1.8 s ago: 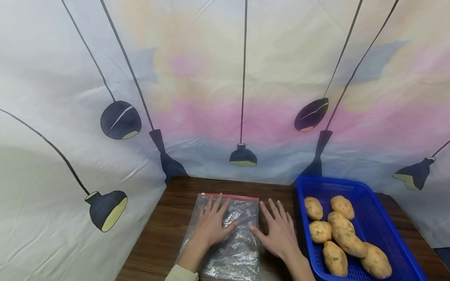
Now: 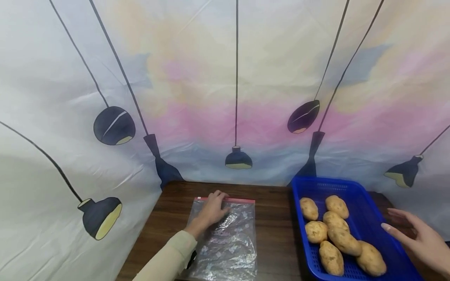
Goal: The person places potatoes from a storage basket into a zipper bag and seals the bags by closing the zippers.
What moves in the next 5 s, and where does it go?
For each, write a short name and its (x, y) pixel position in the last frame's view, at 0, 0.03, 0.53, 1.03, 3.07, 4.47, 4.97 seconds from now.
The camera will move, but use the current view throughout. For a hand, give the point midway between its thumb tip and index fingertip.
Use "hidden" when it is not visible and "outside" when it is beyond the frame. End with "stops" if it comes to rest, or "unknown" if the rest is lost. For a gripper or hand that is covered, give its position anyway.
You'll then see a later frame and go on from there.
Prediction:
clear zipper bag with red zip: (222, 240) (222, 240) (222, 240) (223, 240) (266, 235) (273, 235) (271, 235)
left hand: (224, 204) (224, 203) (218, 200) (216, 201) (278, 203) (295, 208) (294, 211)
right hand: (384, 214) (385, 215) (388, 229) (386, 233) (383, 233) stops

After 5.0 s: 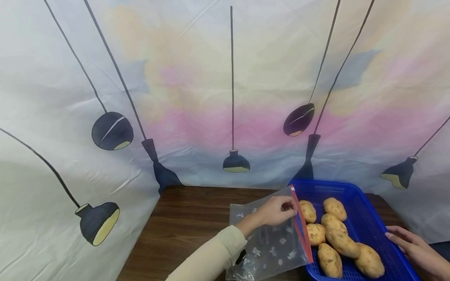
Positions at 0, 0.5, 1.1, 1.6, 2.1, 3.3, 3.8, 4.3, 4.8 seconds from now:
clear zipper bag with red zip: (269, 238) (270, 238) (271, 237) (271, 237) (272, 238) (271, 229) (268, 228) (268, 229) (271, 234)
left hand: (291, 213) (293, 214) (294, 215) (293, 213) (294, 215) (256, 206) (259, 203) (263, 201) (268, 207)
right hand: (380, 234) (381, 234) (349, 214) (308, 213) (301, 218) (312, 218) (308, 216) stops

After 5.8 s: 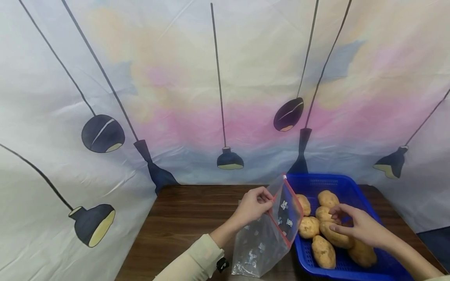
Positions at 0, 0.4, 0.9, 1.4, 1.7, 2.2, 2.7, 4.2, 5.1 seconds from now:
long potato: (337, 235) (337, 235) (336, 234) (328, 219) (313, 208) (297, 207) (296, 208) (278, 224) (267, 233)
right hand: (324, 221) (331, 229) (331, 235) (322, 216) (307, 206) (290, 205) (291, 207) (305, 206) (316, 237)

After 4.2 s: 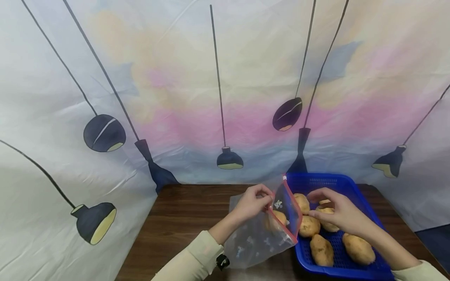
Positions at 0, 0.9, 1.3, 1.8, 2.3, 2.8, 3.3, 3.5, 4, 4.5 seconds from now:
long potato: (276, 222) (266, 231) (267, 232) (266, 232) (267, 233) (266, 233) (265, 234) (266, 235) (266, 235) (262, 240)
oval potato with dark spot: (321, 251) (321, 251) (321, 251) (320, 251) (323, 239) (310, 215) (288, 208) (288, 209) (281, 214) (276, 226)
right hand: (303, 205) (314, 235) (313, 242) (313, 243) (315, 229) (305, 206) (282, 200) (281, 200) (283, 194) (304, 196)

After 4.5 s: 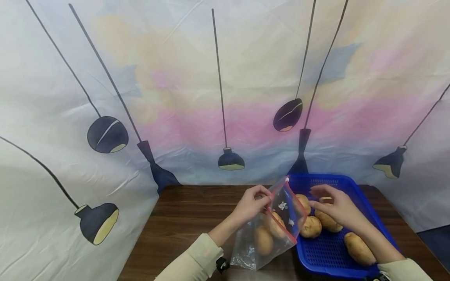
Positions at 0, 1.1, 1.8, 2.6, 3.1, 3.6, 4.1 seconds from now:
oval yellow potato: (328, 220) (328, 219) (328, 219) (320, 202) (295, 202) (290, 202) (289, 203)
right hand: (305, 196) (322, 213) (324, 216) (317, 201) (294, 200) (287, 201) (286, 201)

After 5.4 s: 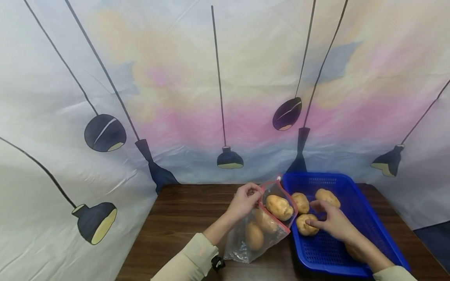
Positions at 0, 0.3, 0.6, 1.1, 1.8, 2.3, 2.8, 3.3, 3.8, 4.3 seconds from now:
oval potato with dark spot: (266, 221) (266, 221) (266, 222) (266, 222) (265, 222) (265, 221) (265, 221) (264, 221) (258, 218) (256, 216)
oval yellow potato: (279, 208) (279, 208) (279, 208) (278, 208) (279, 208) (278, 207) (273, 204) (271, 203) (277, 207) (276, 208)
plump speckled potato: (307, 225) (308, 225) (308, 225) (309, 226) (312, 226) (313, 208) (292, 206) (283, 207) (272, 227) (269, 226)
right hand: (303, 213) (303, 218) (302, 221) (303, 225) (309, 225) (310, 205) (290, 204) (280, 205) (281, 203) (303, 198)

